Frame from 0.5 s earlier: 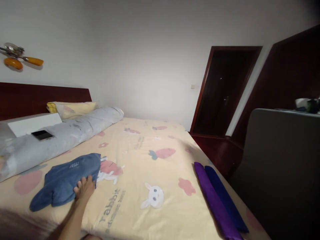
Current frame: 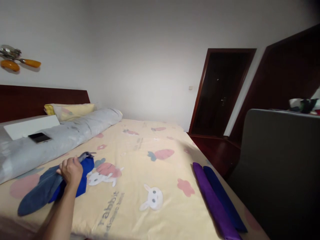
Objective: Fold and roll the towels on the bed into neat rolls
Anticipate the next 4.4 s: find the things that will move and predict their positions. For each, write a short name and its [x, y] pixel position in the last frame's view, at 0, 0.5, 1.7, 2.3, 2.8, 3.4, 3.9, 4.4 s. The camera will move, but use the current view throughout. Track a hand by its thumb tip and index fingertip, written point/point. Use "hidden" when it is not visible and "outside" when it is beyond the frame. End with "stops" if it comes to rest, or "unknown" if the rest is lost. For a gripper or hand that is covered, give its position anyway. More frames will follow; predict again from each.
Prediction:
gray-blue towel with white lettering: [54, 180] [122, 193] [154, 202] [145, 194] [151, 202] [152, 201] stops
left hand: [75, 157]/[74, 160] [154, 199]/[157, 207] [147, 187]/[148, 193] [111, 173]/[114, 174] [98, 179]/[99, 175] [112, 175]/[115, 177] unknown

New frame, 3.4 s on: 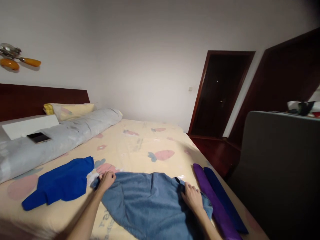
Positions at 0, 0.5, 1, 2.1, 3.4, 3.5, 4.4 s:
right hand: [185, 192]/[185, 186] [195, 175]/[192, 176] [192, 173]/[190, 172] [184, 188]/[182, 187] unknown

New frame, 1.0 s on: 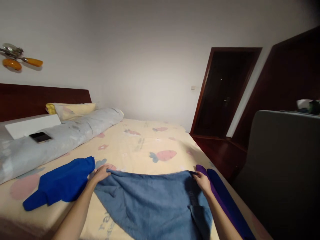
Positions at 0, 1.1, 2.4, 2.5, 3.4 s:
gray-blue towel with white lettering: [156, 203] [153, 201] [149, 202] stops
left hand: [109, 172]/[111, 168] [115, 176]/[117, 173] [72, 221]/[78, 211] [74, 216]/[80, 206] [106, 171]/[108, 166]
right hand: [194, 175]/[193, 173] [186, 189]/[184, 188] unknown

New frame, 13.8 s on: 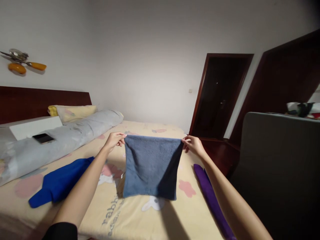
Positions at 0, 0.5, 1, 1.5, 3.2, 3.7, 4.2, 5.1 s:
gray-blue towel with white lettering: [152, 167] [153, 148] [151, 191] [151, 197] [151, 197] [151, 197] [151, 193] [150, 190]
left hand: [128, 135]/[125, 137] [128, 136]/[126, 136] [121, 219]/[119, 220] [128, 204]/[125, 212] [145, 208]/[148, 195] unknown
right hand: [179, 139]/[182, 142] [179, 135]/[180, 137] [183, 220]/[185, 224] [178, 206]/[176, 210] [152, 216]/[152, 198] unknown

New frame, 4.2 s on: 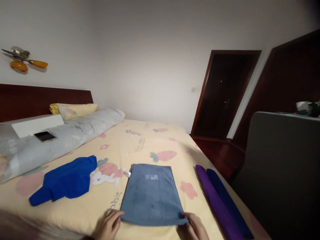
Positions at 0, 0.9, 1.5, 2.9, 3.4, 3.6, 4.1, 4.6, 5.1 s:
gray-blue towel with white lettering: [151, 194] [151, 191] [151, 189] stops
left hand: [118, 217]/[124, 214] [141, 217]/[145, 200] [118, 212]/[128, 207] [124, 203]/[133, 192] [122, 200]/[127, 195] [124, 192]/[127, 186] [145, 201]/[150, 185] [128, 199]/[135, 186] [127, 186]/[129, 183]
right hand: [185, 217]/[181, 219] [159, 220]/[156, 203] [179, 210]/[174, 208] [177, 207]/[171, 194] [177, 200]/[173, 195] [175, 192]/[172, 186] [152, 199]/[148, 186] [173, 200]/[168, 188] [174, 186]/[171, 181]

